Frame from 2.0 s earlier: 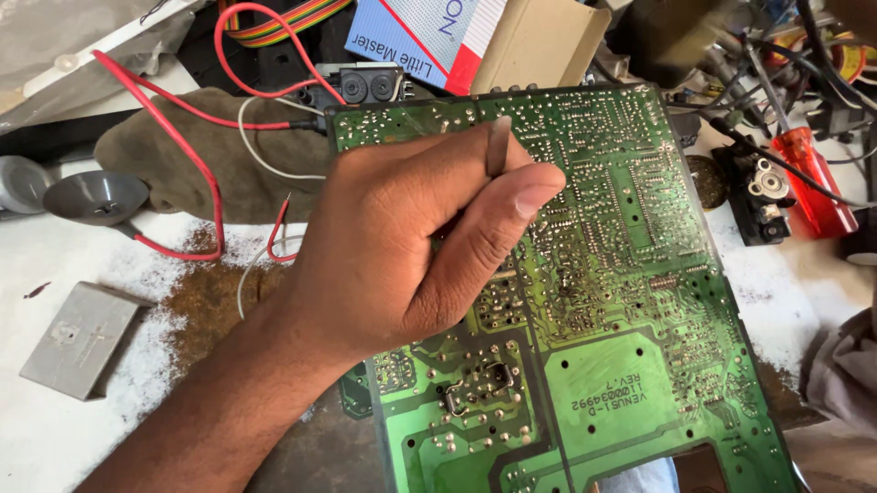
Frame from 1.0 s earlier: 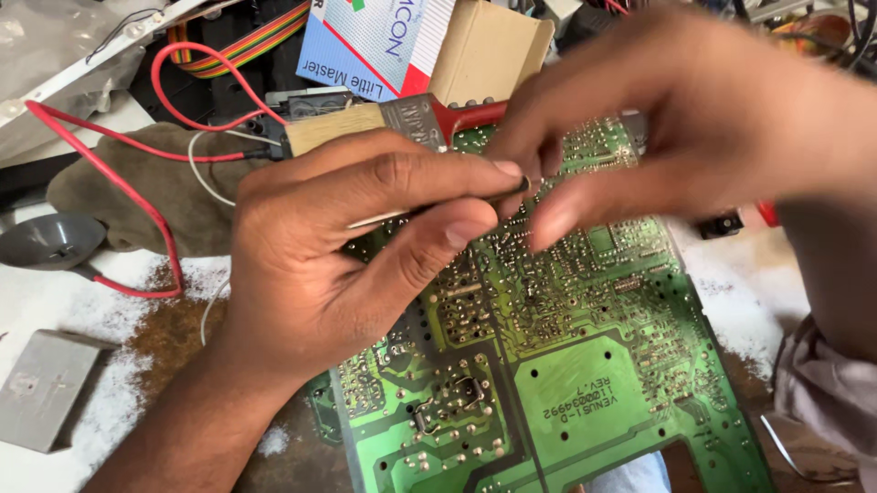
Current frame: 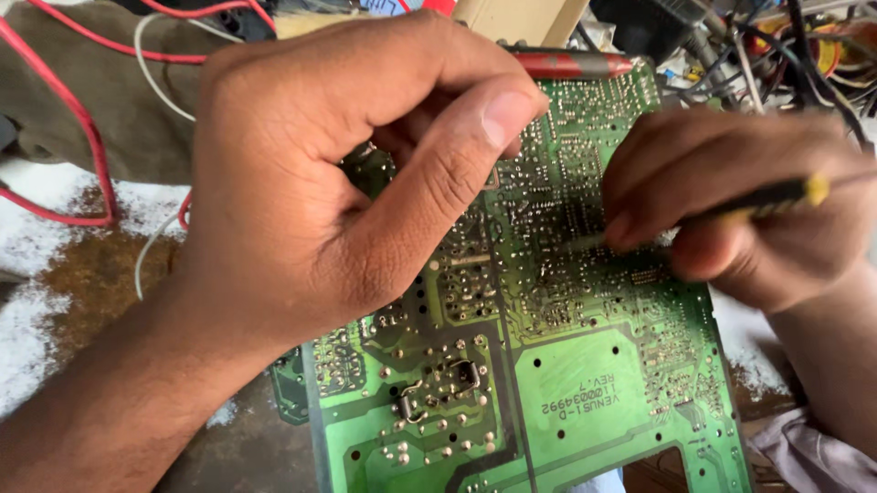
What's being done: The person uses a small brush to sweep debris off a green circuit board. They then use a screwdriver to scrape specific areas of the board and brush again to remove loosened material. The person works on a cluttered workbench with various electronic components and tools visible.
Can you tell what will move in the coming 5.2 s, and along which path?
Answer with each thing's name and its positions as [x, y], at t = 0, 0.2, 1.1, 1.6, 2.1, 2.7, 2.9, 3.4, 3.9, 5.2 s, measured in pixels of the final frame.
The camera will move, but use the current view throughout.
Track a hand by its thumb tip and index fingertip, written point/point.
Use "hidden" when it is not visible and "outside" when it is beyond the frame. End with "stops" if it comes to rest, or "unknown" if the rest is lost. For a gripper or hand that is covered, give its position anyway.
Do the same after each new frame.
black and yellow screwdriver-like scraper: [747, 204] [699, 235] [681, 265] [675, 223] [724, 109] [712, 82] [671, 87] [647, 75] [624, 65] [864, 52]
left hand: [490, 110]/[503, 136] [469, 109]/[511, 120] [477, 134]/[497, 154] [487, 132]/[534, 123] [498, 126]/[509, 159] [504, 278]/[549, 253] [491, 288]/[535, 269] [479, 289]/[502, 280] [486, 287]/[507, 279] [504, 296]/[577, 226]
right hand: [716, 254]/[648, 223] [671, 294]/[616, 253] [630, 327]/[585, 266] [633, 276]/[593, 253] [764, 85]/[698, 122] [710, 75]/[696, 99] [670, 88]/[665, 77] [743, 70]/[671, 89] [754, 61]/[679, 103] [844, 56]/[794, 67]

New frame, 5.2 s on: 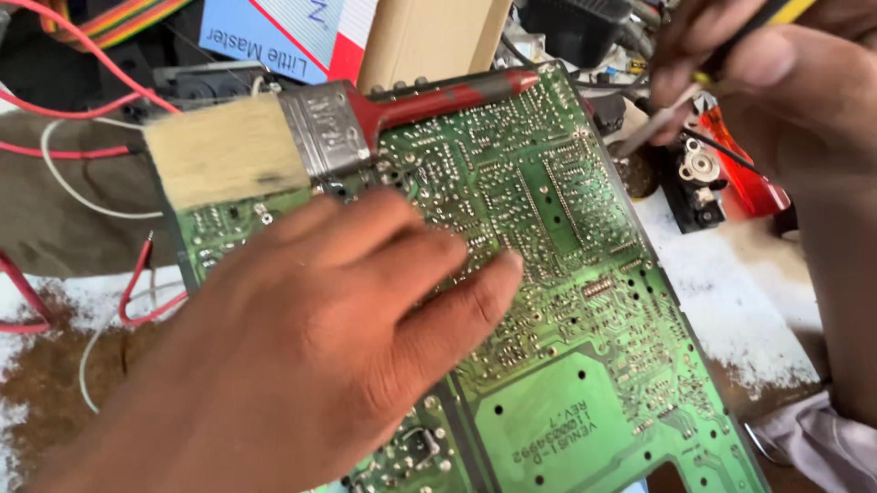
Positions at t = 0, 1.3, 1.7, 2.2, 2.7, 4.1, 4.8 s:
red-handled paintbrush: [359, 123] [359, 123] [359, 123] [359, 123] [359, 123] [219, 25] [244, 50]
black and yellow screwdriver-like scraper: [747, 34] [669, 102] [676, 112] [677, 114] [671, 113] [678, 109] [657, 98]
left hand: [433, 342]/[491, 259] [461, 302]/[469, 235] [461, 299]/[469, 234] [463, 301]/[468, 237] [458, 266]/[456, 199] [243, 118]/[218, 63] [279, 89]/[266, 48]
right hand: [727, 42]/[687, 57] [600, 173]/[598, 146] [595, 176]/[599, 154] [596, 175]/[603, 157] [598, 173]/[594, 155] [602, 170]/[596, 155] [598, 163]/[589, 148]

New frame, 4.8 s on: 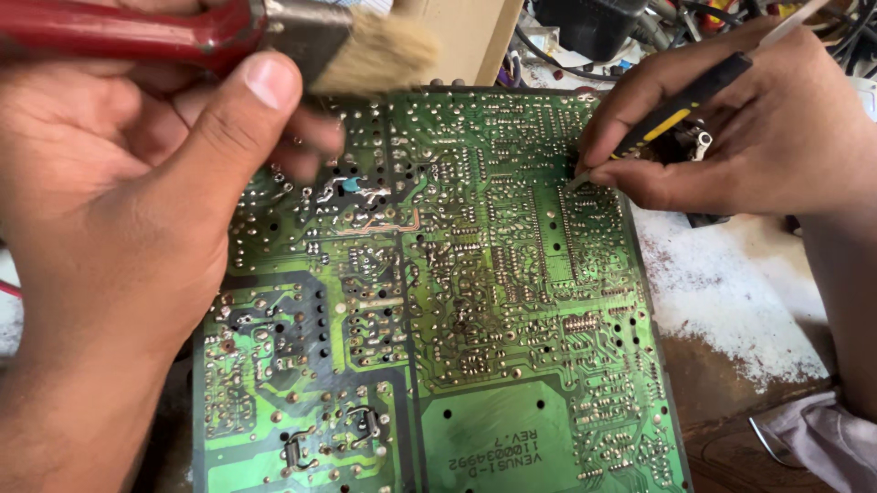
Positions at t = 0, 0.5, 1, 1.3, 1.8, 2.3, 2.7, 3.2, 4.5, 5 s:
red-handled paintbrush: [254, 34] [243, 78] [325, 88] [313, 88] [291, 67] [291, 84] stops
left hand: [265, 72]/[261, 31] [247, 129]/[270, 89] [307, 141]/[344, 118] [382, 197]/[424, 167] [357, 214]/[377, 219] [477, 353]/[440, 224] [476, 347]/[422, 242] [485, 340]/[419, 242] [482, 333]/[425, 237] [480, 330]/[425, 239]
right hand: [612, 172]/[603, 155] [625, 176]/[615, 155] [627, 165]/[617, 145] [624, 170]/[618, 149] [622, 176]/[614, 155] [623, 174]/[617, 152] [621, 179]/[613, 158] [619, 176]/[611, 156] [609, 187]/[610, 164] [608, 188]/[609, 169]

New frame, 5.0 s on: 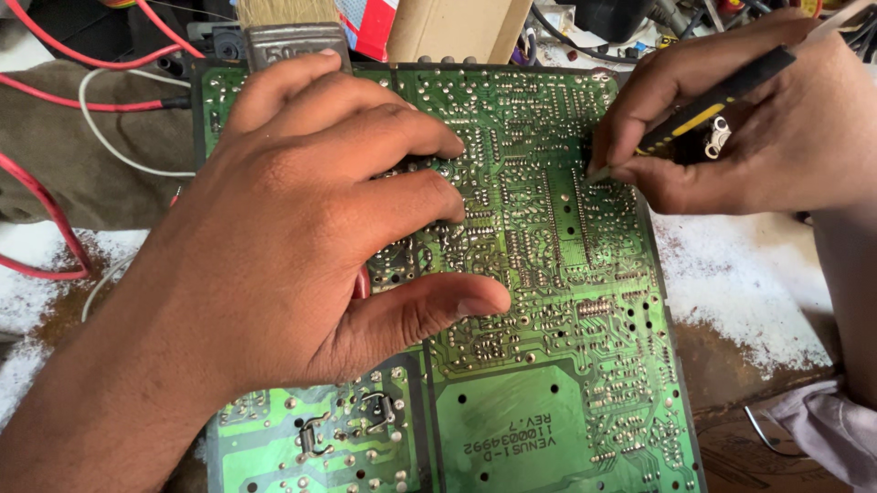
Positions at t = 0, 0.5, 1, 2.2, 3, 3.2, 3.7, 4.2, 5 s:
black and yellow screwdriver-like scraper: [715, 100] [711, 107] [707, 96] [712, 119] [713, 121] [715, 121] [696, 100] stops
right hand: [623, 173]/[624, 153] [623, 181]/[622, 160] [619, 173]/[616, 153] [615, 187]/[615, 165] [615, 184]/[615, 163] [618, 184]/[618, 166] [609, 179]/[609, 158] [604, 184]/[604, 165] [603, 188]/[605, 168]

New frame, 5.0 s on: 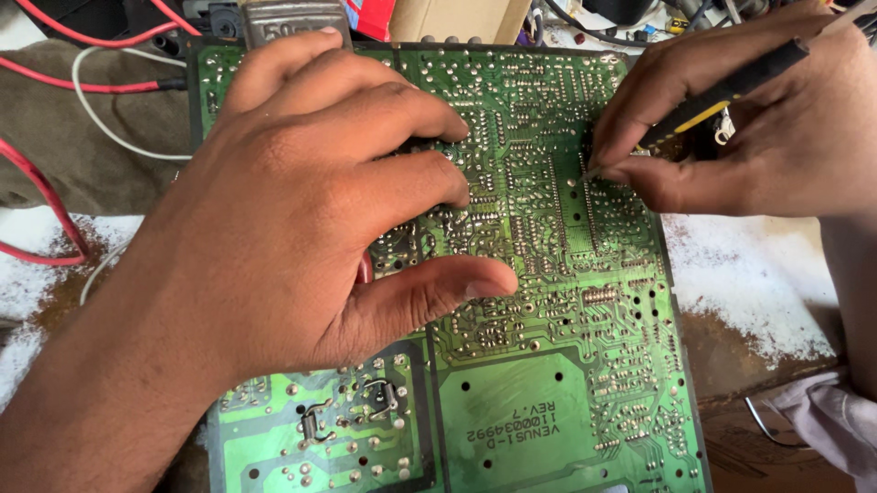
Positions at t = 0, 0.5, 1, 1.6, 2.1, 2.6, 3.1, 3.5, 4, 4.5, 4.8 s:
black and yellow screwdriver-like scraper: [724, 93] [726, 94] [731, 104] [736, 113] [731, 122] [727, 123] [723, 123] [725, 122] [729, 124] [731, 126] [724, 124]
right hand: [620, 176]/[623, 155] [619, 179]/[630, 161] [619, 182]/[633, 165] [625, 188]/[638, 174] [623, 197]/[635, 178] [620, 199]/[632, 181] [618, 198]/[627, 181] [618, 201]/[629, 185] stops

